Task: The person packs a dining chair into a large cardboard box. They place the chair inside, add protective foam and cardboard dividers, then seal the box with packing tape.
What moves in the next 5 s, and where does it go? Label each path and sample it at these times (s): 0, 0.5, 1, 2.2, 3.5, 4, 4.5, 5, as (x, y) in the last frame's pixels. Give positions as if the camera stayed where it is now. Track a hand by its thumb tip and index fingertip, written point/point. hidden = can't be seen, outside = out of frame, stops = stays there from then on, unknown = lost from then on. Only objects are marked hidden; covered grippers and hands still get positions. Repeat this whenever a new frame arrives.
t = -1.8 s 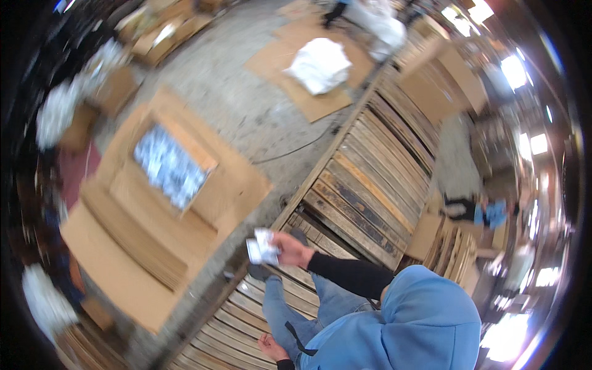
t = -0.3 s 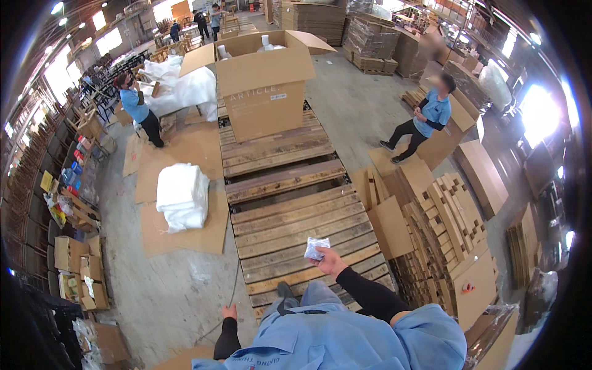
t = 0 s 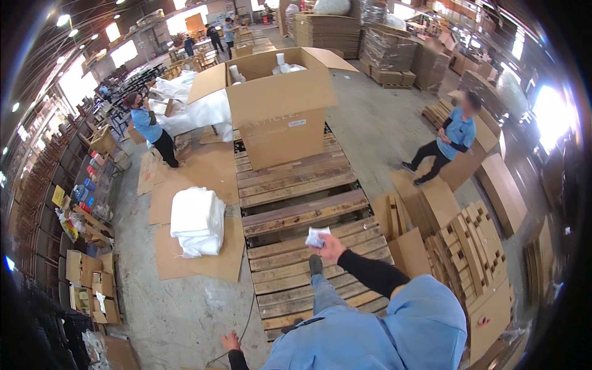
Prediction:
long notched cardboard divider: hidden hidden hidden (474, 250) (474, 250) (478, 241) (435, 193) (363, 148)
long notched cardboard divider: hidden hidden hidden (468, 256) (468, 256) (468, 249) (422, 204) (348, 166)
left hand: (230, 331)/(220, 334) (256, 300)/(243, 302) (231, 242)/(222, 240) (359, 209)/(356, 205) (378, 272)/(374, 272) (402, 278)/(396, 279) (422, 225)/(419, 226) (369, 191)/(366, 183)
right hand: (316, 232)/(311, 230) (256, 92)/(248, 96) (392, 277)/(395, 283) (446, 291)/(445, 295) (475, 280)/(475, 278) (472, 290)/(473, 287) (450, 258)/(450, 250) (418, 178)/(412, 174)

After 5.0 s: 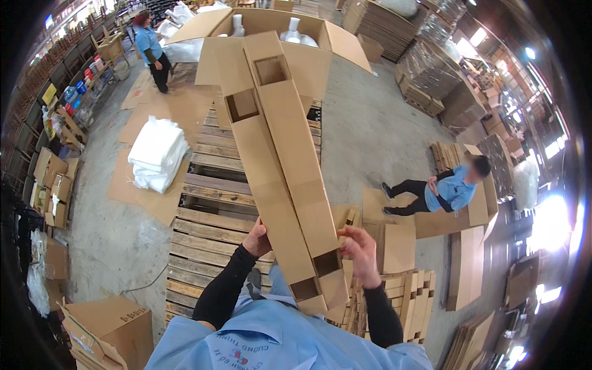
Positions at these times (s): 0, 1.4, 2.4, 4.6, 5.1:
long notched cardboard divider: (298, 166) (373, 74) (320, 15) (307, 30) (277, 24)
long notched cardboard divider: (265, 180) (333, 17) (193, 28) hidden (213, 44)
left hand: (264, 227)/(280, 210) (300, 35)/(313, 27) (184, 19)/(187, 23) unknown
right hand: (343, 244)/(344, 231) (374, 48)/(372, 50) (318, 16)/(317, 8) (295, 22)/(290, 15) (266, 16)/(264, 6)

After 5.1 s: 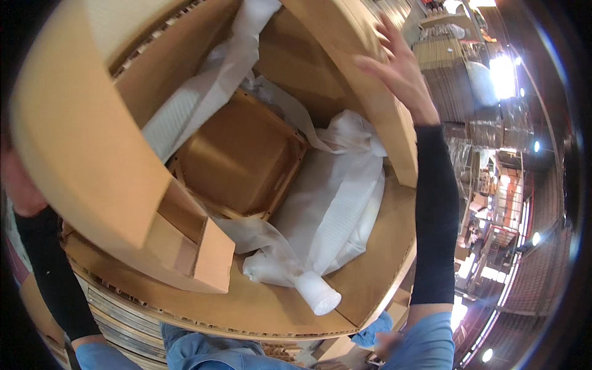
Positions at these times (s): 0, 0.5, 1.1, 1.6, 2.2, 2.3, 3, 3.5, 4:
long notched cardboard divider: (361, 65) (399, 126) (370, 80) (329, 11) (340, 40) (363, 37) (351, 25) (339, 27) (348, 25)
long notched cardboard divider: (92, 157) (346, 92) (308, 223) stops
left hand: (30, 114)/(43, 92) (232, 242)/(231, 188) outside (375, 89)/(332, 54) outside outside outside outside outside
right hand: (358, 64)/(382, 20) (351, 43)/outside (352, 49)/(351, 9) (367, 17)/outside outside outside outside (313, 1)/outside outside

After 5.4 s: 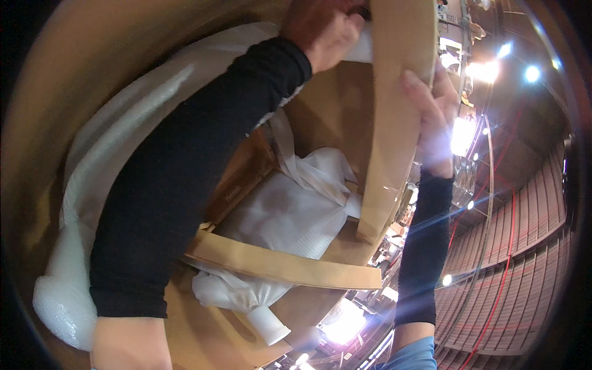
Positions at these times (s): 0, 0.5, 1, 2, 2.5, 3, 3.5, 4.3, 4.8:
long notched cardboard divider: (398, 106) (405, 106) (392, 110) (361, 111) (353, 107) (346, 121) (346, 134) (379, 228) (379, 228)
long notched cardboard divider: (282, 266) (282, 266) (282, 266) (282, 266) (282, 266) (282, 266) (282, 266) (365, 314) (389, 332)
left hand: (353, 16)/(358, 11) (360, 26)/(359, 26) (355, 27)/(367, 18) (391, 14)/outside (384, 11)/outside (401, 44)/outside (362, 56)/(351, 23) outside outside/(341, 353)
right hand: (407, 75)/(417, 45) (415, 75)/(410, 50) (397, 71)/(402, 40) (364, 91)/(388, 53) (348, 94)/(387, 57) (346, 111)/(387, 73) (339, 172)/(378, 148) (358, 316)/(375, 297) (389, 332)/(388, 304)

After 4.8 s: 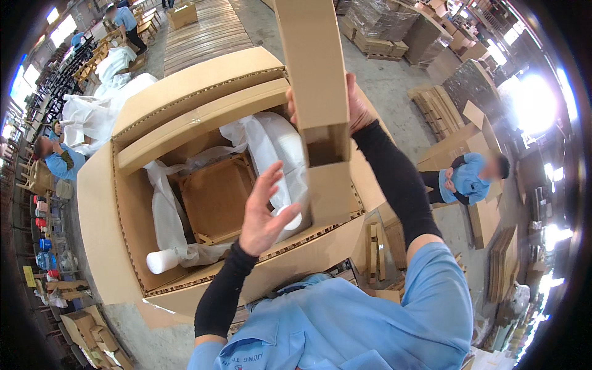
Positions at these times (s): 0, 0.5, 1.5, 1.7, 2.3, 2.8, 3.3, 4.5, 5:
long notched cardboard divider: (316, 83) (313, 109) (232, 191) (220, 198) (222, 212) (205, 239) (209, 247) (181, 274) (180, 286)
left hand: (295, 206)/(276, 165) (280, 236)/(266, 216) (289, 217)/(293, 206) (280, 232)/(282, 216) (273, 238)/(276, 225) (212, 269)/(209, 267) (94, 309)/(89, 284) (143, 282)/(137, 254) (138, 288)/(126, 268)
right hand: (345, 73)/(298, 79) (317, 166)/(313, 140) (284, 224)/(279, 184) (281, 226)/(274, 188) (277, 228)/(268, 192) (291, 232)/(275, 203) (306, 230)/(282, 200) (147, 268)/(160, 279) (154, 271)/(159, 284)

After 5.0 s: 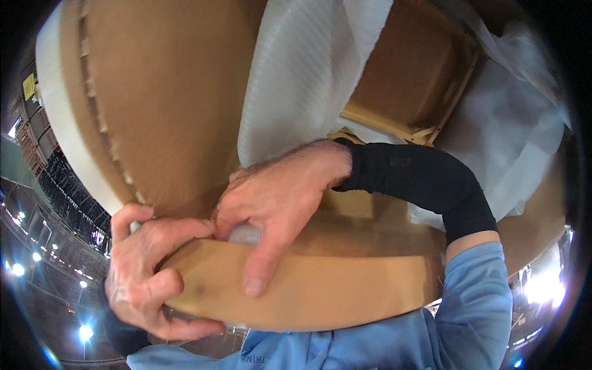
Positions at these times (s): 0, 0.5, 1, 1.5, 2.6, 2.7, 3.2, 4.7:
long notched cardboard divider: (301, 289) (290, 324) (301, 311) (305, 302) (391, 251) (398, 259) (428, 286) (448, 289)
left hand: (216, 324)/(171, 285) (184, 315)/(174, 262) (189, 288)/(167, 302) (222, 297)/(183, 297) (306, 236)/(288, 219) (303, 227)/(285, 206) (309, 191)/(290, 170) unknown
right hand: (265, 294)/(241, 253) (306, 300)/(257, 269) (306, 286)/(261, 260) (327, 288)/(272, 233) (468, 257)/(479, 244) (464, 254)/(474, 243) (457, 250)/(466, 237) (398, 285)/(401, 282)

